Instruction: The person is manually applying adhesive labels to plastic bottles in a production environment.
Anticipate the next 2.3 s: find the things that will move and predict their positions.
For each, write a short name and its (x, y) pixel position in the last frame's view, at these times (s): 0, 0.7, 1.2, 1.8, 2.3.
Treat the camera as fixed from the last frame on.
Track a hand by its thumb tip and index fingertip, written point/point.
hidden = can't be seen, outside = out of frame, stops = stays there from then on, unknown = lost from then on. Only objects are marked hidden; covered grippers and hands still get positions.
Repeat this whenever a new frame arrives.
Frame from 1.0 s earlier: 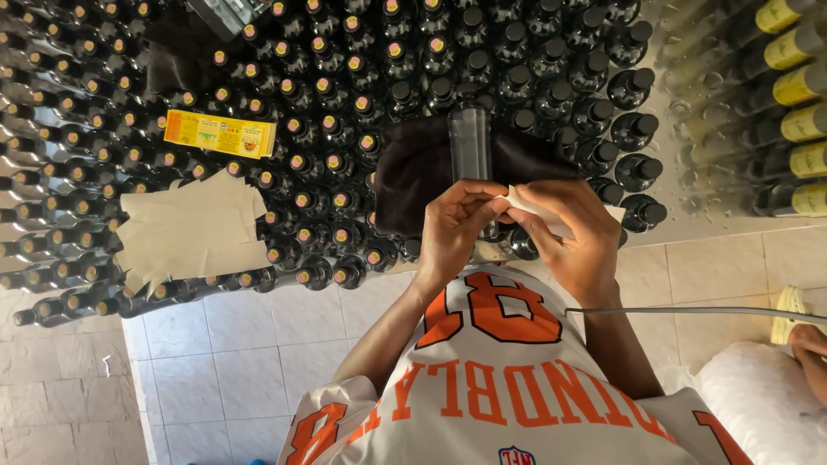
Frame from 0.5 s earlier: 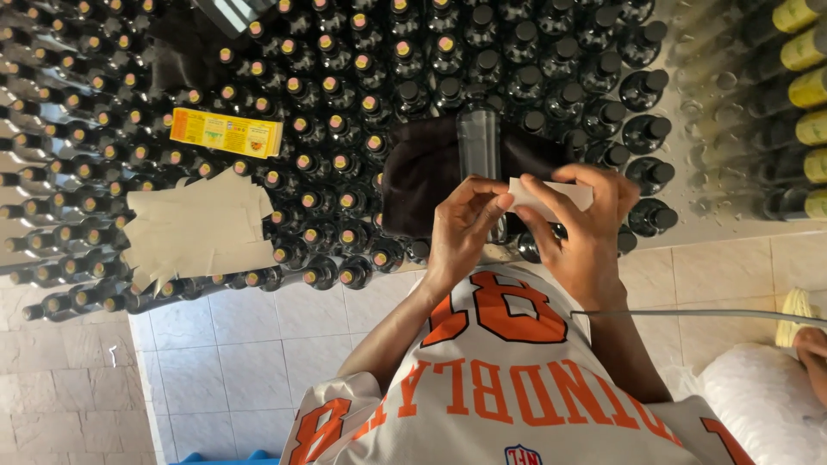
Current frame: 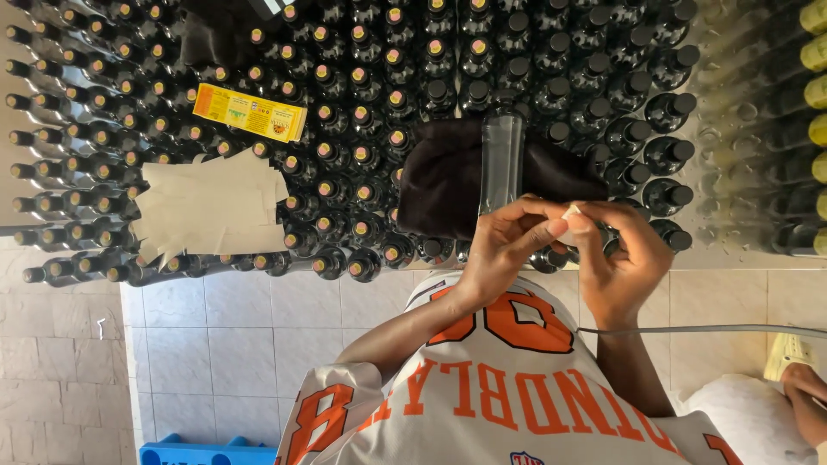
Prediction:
yellow adhesive label with white backing: (570, 225) (508, 218) (570, 209) (515, 227) (482, 204)
left hand: (565, 222)/(569, 211) (498, 186)/(482, 158) (529, 219)/(525, 212) (501, 226)/(532, 204) (416, 186)/(442, 174)
right hand: (569, 213)/(576, 209) (623, 249)/(616, 249) (618, 227)/(621, 215) (521, 238)/(513, 228) (536, 211)/(532, 201)

